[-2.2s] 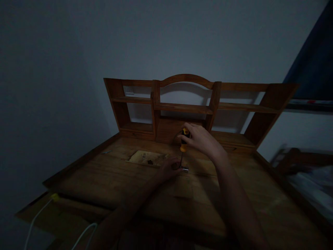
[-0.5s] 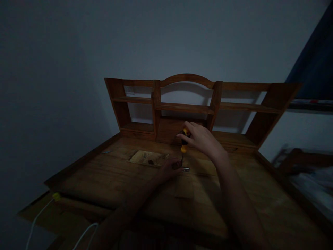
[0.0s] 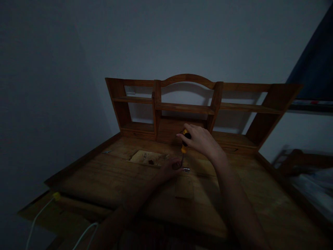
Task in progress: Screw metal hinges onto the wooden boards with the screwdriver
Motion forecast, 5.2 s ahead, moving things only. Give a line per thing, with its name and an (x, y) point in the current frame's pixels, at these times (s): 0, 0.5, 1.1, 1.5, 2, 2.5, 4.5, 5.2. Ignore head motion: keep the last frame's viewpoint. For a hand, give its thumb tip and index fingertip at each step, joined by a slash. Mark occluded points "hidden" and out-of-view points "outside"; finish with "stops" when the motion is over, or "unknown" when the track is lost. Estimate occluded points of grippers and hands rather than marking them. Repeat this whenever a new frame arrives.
right hand: (180, 136)/(183, 133) (181, 135)/(184, 133) (183, 135)/(183, 128) (184, 134)/(183, 127) (188, 135)/(185, 129) (189, 136)/(186, 130) (185, 138)/(181, 131) (183, 140)/(178, 131)

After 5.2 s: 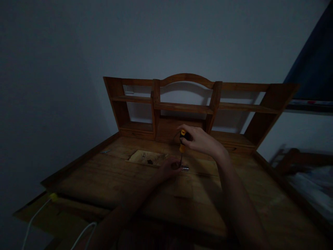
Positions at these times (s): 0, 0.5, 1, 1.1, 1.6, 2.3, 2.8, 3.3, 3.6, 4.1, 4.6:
right hand: (183, 139)/(178, 131) (180, 137)/(180, 132) (181, 137)/(181, 130) (181, 137)/(183, 130) (179, 135)/(186, 132) (184, 138)/(180, 131) (184, 137)/(181, 133) (184, 139)/(177, 130) (179, 136)/(181, 131) stops

